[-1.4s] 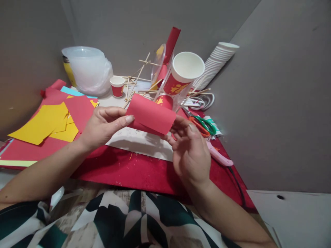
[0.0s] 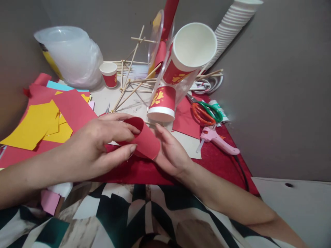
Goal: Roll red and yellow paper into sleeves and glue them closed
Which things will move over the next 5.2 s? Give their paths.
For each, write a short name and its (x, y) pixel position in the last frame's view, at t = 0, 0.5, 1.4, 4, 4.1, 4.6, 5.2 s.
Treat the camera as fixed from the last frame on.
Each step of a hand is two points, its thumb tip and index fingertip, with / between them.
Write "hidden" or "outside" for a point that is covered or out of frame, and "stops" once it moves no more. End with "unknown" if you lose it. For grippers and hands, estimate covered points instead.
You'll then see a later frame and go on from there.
red paper sleeve: (144, 138) (138, 141) (129, 145) (126, 152) (128, 147) (146, 125) (138, 128)
ferris wheel model of paper cups and sticks: (162, 70) (162, 70) (162, 70) (170, 73) stops
right hand: (154, 123)/(142, 128) (147, 148)/(146, 128) (142, 141)/(147, 142) (138, 156)/(140, 158) (140, 150)/(143, 152) (161, 131)/(162, 131) (154, 132)/(156, 132)

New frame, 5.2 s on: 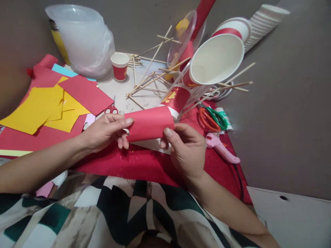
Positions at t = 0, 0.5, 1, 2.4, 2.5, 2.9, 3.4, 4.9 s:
red paper sleeve: (149, 124) (147, 126) (147, 125) (144, 127) (144, 127) (146, 125) (145, 124) (141, 120)
left hand: (139, 124)/(127, 135) (137, 123)/(126, 135) (137, 134)/(137, 135) (136, 132)/(137, 135) (136, 131)/(135, 137) (137, 137)/(140, 130) (134, 128)/(136, 132) (136, 130)/(132, 132)
right hand: (165, 130)/(166, 131) (162, 130)/(163, 130) (162, 128)/(163, 130) (162, 128)/(159, 135) (161, 128)/(159, 135) (162, 126)/(159, 132) (160, 127)/(157, 133) (157, 132)/(154, 138)

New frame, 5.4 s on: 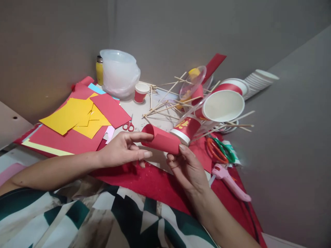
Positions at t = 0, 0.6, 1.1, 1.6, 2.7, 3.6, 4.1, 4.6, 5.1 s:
red paper sleeve: (161, 140) (160, 143) (157, 143) (157, 144) (158, 146) (164, 141) (157, 149) (163, 142) (161, 148)
left hand: (152, 156)/(154, 138) (157, 152)/(159, 154) (156, 149)/(152, 161) (156, 149)/(151, 158) (155, 149)/(150, 161) (138, 140)/(143, 120) (153, 167)/(159, 124) (153, 155)/(152, 142) (154, 159)/(152, 166)
right hand: (179, 146)/(176, 147) (172, 153)/(168, 154) (169, 153)/(165, 159) (169, 153)/(168, 159) (169, 152)/(169, 165) (177, 150)/(174, 152) (167, 155)/(165, 159) (171, 153)/(167, 157) (165, 160)/(163, 167)

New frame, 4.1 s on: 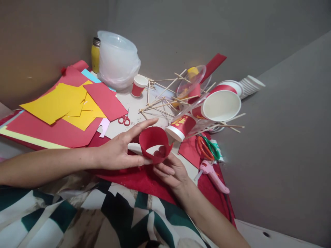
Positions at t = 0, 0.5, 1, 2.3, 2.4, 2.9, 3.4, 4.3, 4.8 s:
red paper sleeve: (155, 145) (160, 138) (159, 143) (156, 155) (154, 155) (159, 150) (167, 144) (163, 121) (157, 128)
left hand: (150, 162)/(161, 119) (151, 150)/(150, 137) (151, 155)/(148, 162) (146, 160)/(142, 161) (146, 159)/(143, 160) (149, 158)/(147, 160) (163, 153)/(154, 154) (166, 126)/(154, 131) (162, 133)/(152, 137)
right hand: (164, 151)/(161, 154) (167, 148)/(163, 153) (162, 156)/(159, 162) (167, 139)/(155, 139) (165, 139)/(153, 139) (162, 140)/(154, 140) (164, 138)/(158, 139) (184, 138)/(172, 138) (168, 145)/(166, 141)

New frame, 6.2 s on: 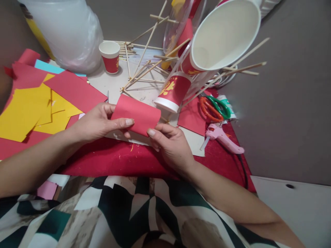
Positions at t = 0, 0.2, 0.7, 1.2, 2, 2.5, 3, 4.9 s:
red paper sleeve: (136, 116) (136, 114) (138, 113) (139, 116) (136, 117) (133, 124) (126, 138) (130, 119)
left hand: (137, 124)/(134, 127) (137, 126)/(133, 126) (130, 116)/(124, 127) (127, 114)/(119, 128) (126, 115)/(129, 131) (105, 97)/(112, 94) (117, 134)/(138, 123) (128, 112)/(129, 112)
right hand: (148, 130)/(151, 138) (149, 128)/(151, 134) (150, 128)/(151, 134) (152, 129)/(150, 136) (151, 126)/(155, 128) (148, 128)/(152, 129) (145, 134)/(149, 135) (150, 132)/(149, 128)

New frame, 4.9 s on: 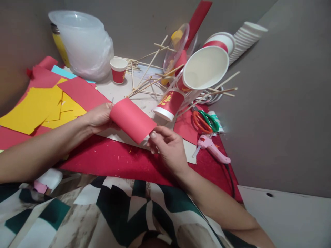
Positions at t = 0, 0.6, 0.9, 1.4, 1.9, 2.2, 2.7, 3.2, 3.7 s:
red paper sleeve: (133, 121) (139, 134) (137, 137) (139, 137) (132, 138) (131, 138) (134, 135) (131, 129) (136, 127)
left hand: (132, 115)/(133, 116) (131, 121)/(128, 126) (128, 126)/(126, 134) (126, 128)/(119, 136) (127, 127)/(121, 138) (126, 127)/(127, 130) (130, 127)/(127, 129) (130, 121)/(123, 124) (135, 119)/(131, 125)
right hand: (149, 133)/(149, 131) (142, 144)/(144, 135) (137, 138)/(137, 133) (134, 134)/(131, 127) unknown

